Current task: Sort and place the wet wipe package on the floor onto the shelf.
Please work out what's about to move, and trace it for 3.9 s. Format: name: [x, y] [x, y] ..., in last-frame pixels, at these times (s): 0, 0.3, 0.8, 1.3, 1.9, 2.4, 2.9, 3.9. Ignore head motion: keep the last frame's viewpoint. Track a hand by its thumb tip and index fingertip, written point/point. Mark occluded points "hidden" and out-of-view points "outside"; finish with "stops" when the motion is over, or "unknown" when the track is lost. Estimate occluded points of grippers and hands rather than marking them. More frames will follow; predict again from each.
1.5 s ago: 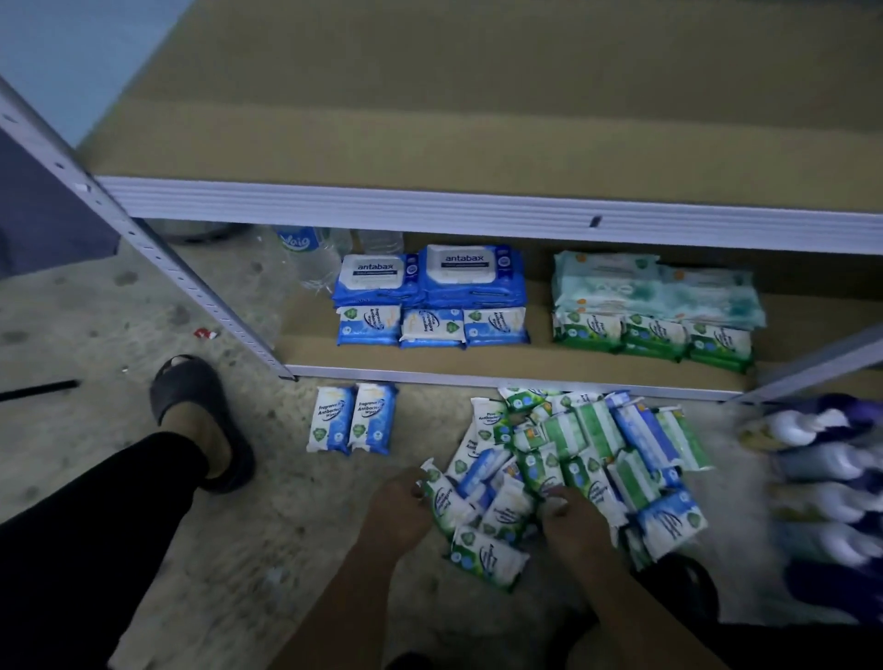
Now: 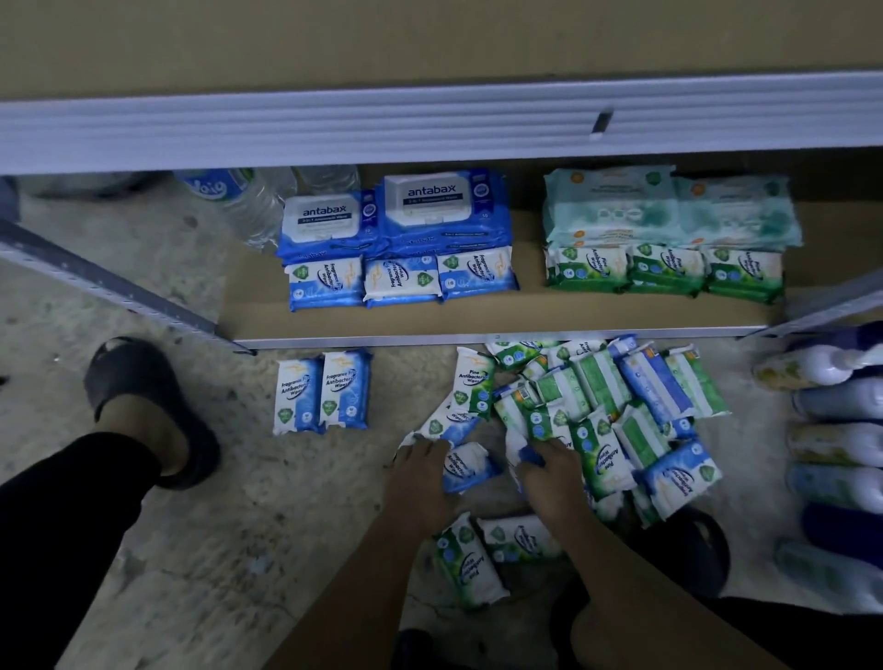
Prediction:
blue and white wipe packet: [469, 467] [465, 460] [376, 462] [294, 518] [292, 499] [305, 480] stops
blue and white wipe packet: [521, 456] [531, 466] [501, 468] [377, 537] [349, 480] stops
left hand: [464, 496]/[447, 444] [472, 503]/[447, 455] [367, 467]/[363, 449] [292, 552]/[275, 475] [281, 500]/[285, 459] [287, 490]/[284, 450] [285, 465]/[270, 452] [538, 450]/[531, 420]
right hand: [520, 470]/[526, 471] [537, 475]/[535, 442] [511, 458]/[518, 428] [372, 524]/[371, 487] [345, 473]/[350, 448] [348, 453]/[352, 440] [374, 451]/[378, 428] [670, 485]/[656, 445]

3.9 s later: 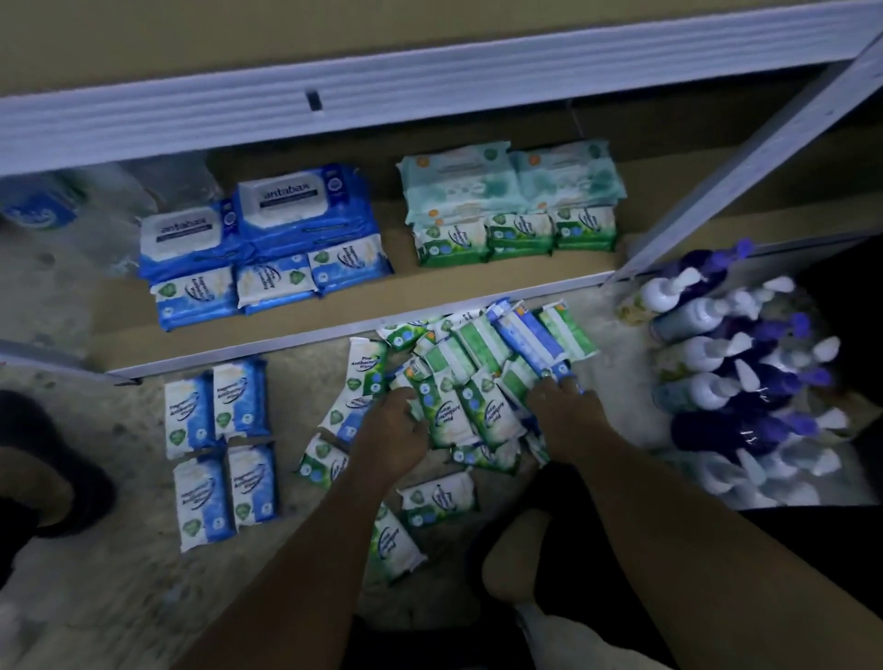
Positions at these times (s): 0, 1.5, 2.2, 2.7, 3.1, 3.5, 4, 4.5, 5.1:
blue and white wipe packet: [348, 413] [363, 416] [262, 483] [196, 511] [207, 501] [209, 499] [201, 502] stops
blue and white wipe packet: hidden [459, 391] [370, 433] [270, 485] [249, 486] [242, 485] [238, 478] stops
left hand: [424, 416]/[417, 391] [376, 417]/[364, 409] [261, 486]/[230, 430] [188, 522]/[184, 461] [187, 514]/[192, 463] [194, 513]/[195, 459] [286, 405]/[299, 392] [405, 379]/[410, 350] [401, 364]/[406, 359]
right hand: [547, 423]/[534, 391] [454, 369]/[461, 347] [370, 423]/[372, 390] [268, 477]/[285, 430] [251, 474]/[266, 437] [248, 473]/[257, 428] [414, 419]/[408, 405] [558, 382]/[552, 370] [523, 337]/[542, 311]

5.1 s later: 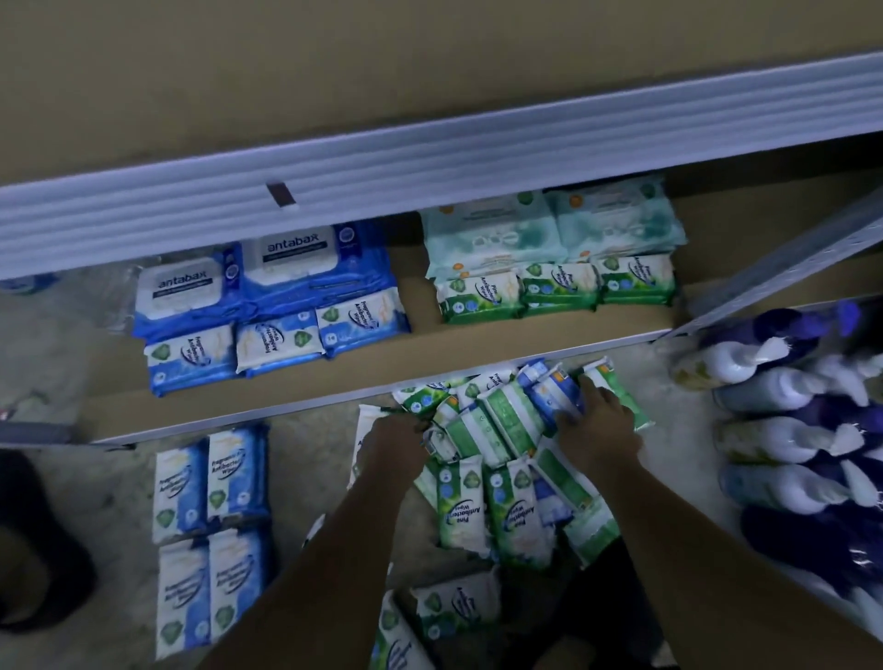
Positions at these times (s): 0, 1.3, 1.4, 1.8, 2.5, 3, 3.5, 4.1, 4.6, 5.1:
blue and white wipe packet: hidden [268, 547] [250, 562] [231, 598] [254, 502] [304, 460] [309, 459] [310, 456] [295, 456] [295, 456]
blue and white wipe packet: [556, 397] [465, 528] [453, 538] [381, 568] [328, 491] [362, 482] [352, 447] [345, 447] stops
left hand: [417, 436]/[424, 427] [252, 618]/[266, 544] [223, 605]/[240, 562] [223, 643]/[171, 557] [254, 518]/[226, 466] [297, 466]/[283, 414] [293, 467]/[286, 406] [291, 464]/[275, 407] [329, 487]/[323, 457] [457, 413]/[449, 383]
right hand: [562, 411]/[584, 377] [478, 501]/[469, 516] [452, 521]/[441, 487] [373, 568]/[376, 501] [324, 479]/[321, 439] [364, 477]/[359, 443] [364, 450]/[352, 411] [352, 447]/[365, 419] [525, 468]/[515, 452] [592, 438]/[592, 426]

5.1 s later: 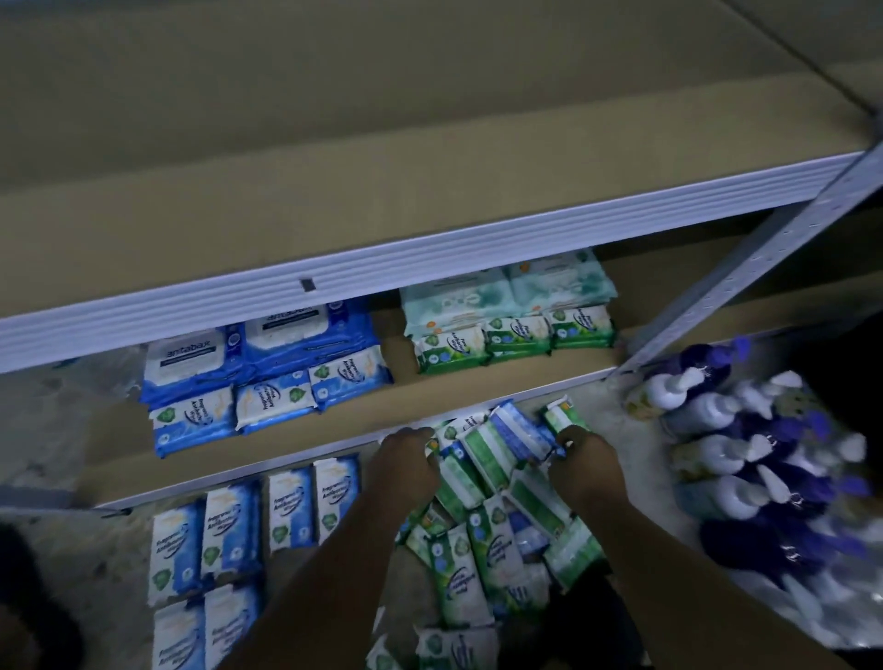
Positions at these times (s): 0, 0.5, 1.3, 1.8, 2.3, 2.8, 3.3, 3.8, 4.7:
blue and white wipe packet: hidden [471, 421] [454, 441] [383, 507] [305, 613] [291, 622] [269, 669] [257, 588] [293, 506]
blue and white wipe packet: [520, 431] [516, 429] [525, 436] [476, 503] [409, 580] [391, 604] [380, 637] [355, 603] [335, 497]
left hand: [438, 451]/[429, 425] [453, 442]/[451, 422] [459, 472]/[435, 453] [386, 546]/[351, 509] [307, 663]/[302, 626] [296, 669]/[229, 569] outside/[254, 599] [257, 613]/[226, 548] [283, 512]/[271, 461]
right hand: [556, 464]/[555, 453] [535, 467]/[525, 422] [524, 460]/[535, 442] [499, 501]/[478, 513] [419, 615]/[414, 594] [398, 591]/[407, 543] [379, 623]/[387, 556] [352, 597]/[370, 536] [336, 493]/[340, 464]

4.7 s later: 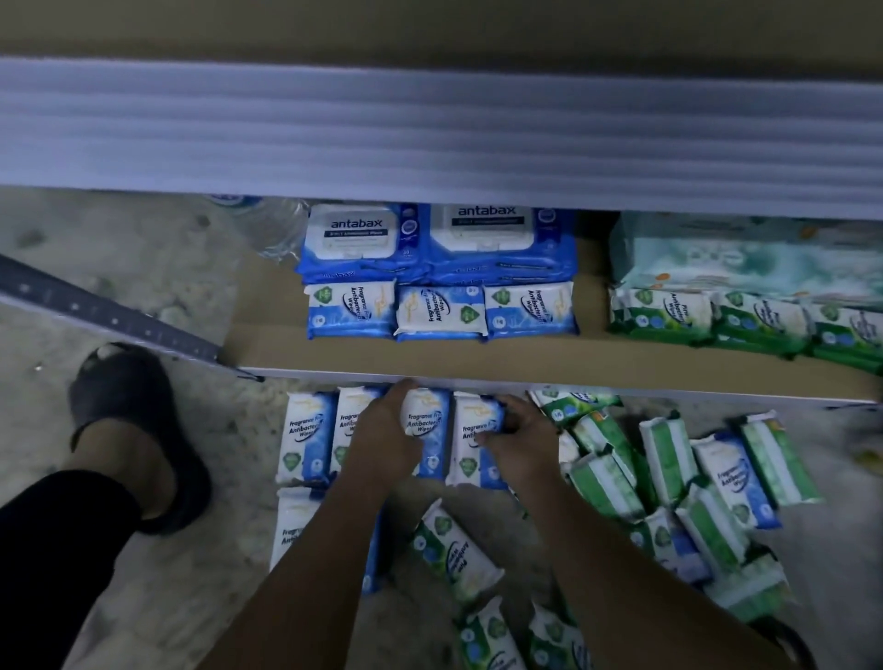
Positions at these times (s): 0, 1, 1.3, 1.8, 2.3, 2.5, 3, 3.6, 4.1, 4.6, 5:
blue and white wipe packet: [676, 548] [676, 548] [676, 548] [676, 548] [701, 560] [729, 580] [642, 595] [432, 609] [416, 642] [386, 590] [378, 541]
blue and white wipe packet: [735, 481] [735, 481] [735, 481] [735, 481] [742, 489] [775, 479] [749, 510] [627, 662] [593, 641] [494, 610] [424, 572]
left hand: [418, 437]/[415, 378] [615, 527]/[620, 477] [704, 585]/[677, 543] [666, 608]/[644, 544] [712, 609]/[683, 546] [749, 639]/[709, 583] outside/[659, 602] outside/[439, 624] outside/[398, 591] [372, 607]/[397, 541] [347, 556]/[374, 492]
right hand: [477, 437]/[486, 405] [746, 528]/[754, 517] [778, 528]/[778, 526] [742, 511]/[759, 506] [756, 531]/[789, 520] [801, 525]/[817, 512] [743, 558]/[785, 569] outside/[663, 604] outside/[613, 572] [496, 648]/[509, 547] [422, 589]/[434, 535]

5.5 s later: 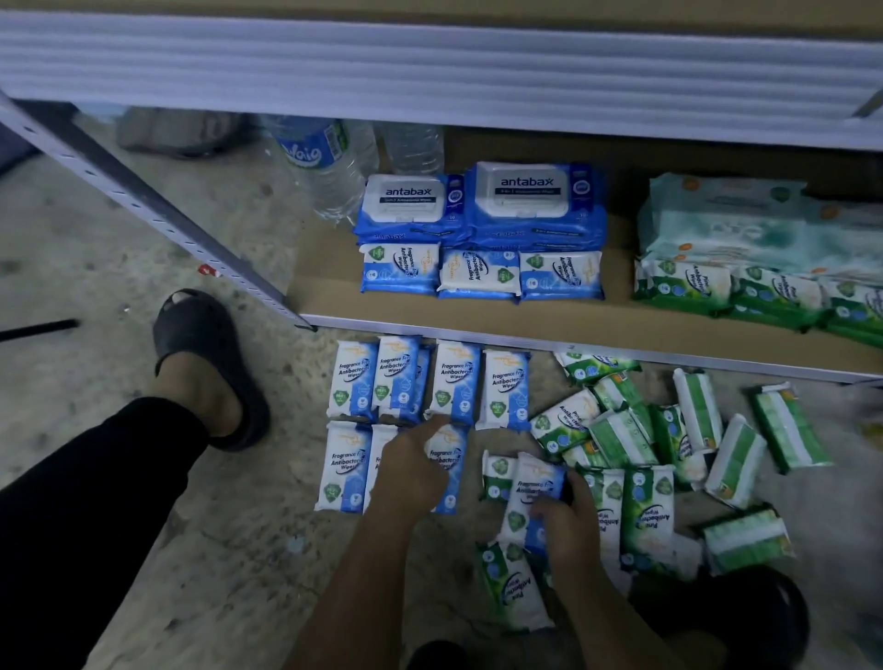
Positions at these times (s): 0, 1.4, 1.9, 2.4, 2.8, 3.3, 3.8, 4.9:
blue and white wipe packet: [443, 467] [464, 467] [457, 466] stops
blue and white wipe packet: [533, 503] [513, 477] [498, 477] [496, 476] [496, 463] stops
green and white wipe packet: [501, 477] hidden hidden hidden [556, 534] [556, 534] [556, 534] hidden
left hand: [427, 464]/[442, 417] [442, 456]/[438, 413] [456, 463]/[434, 413] [454, 467]/[442, 436] [497, 490]/[483, 468] [524, 558]/[524, 512] [581, 543]/[639, 503] [644, 445]/[615, 376]
right hand: [533, 506]/[552, 466] [515, 477]/[526, 436] [505, 479]/[512, 431] [507, 472]/[524, 447] [683, 515]/[678, 505] [772, 574]/[760, 554] [695, 521]/[686, 514] [668, 503]/[672, 414]

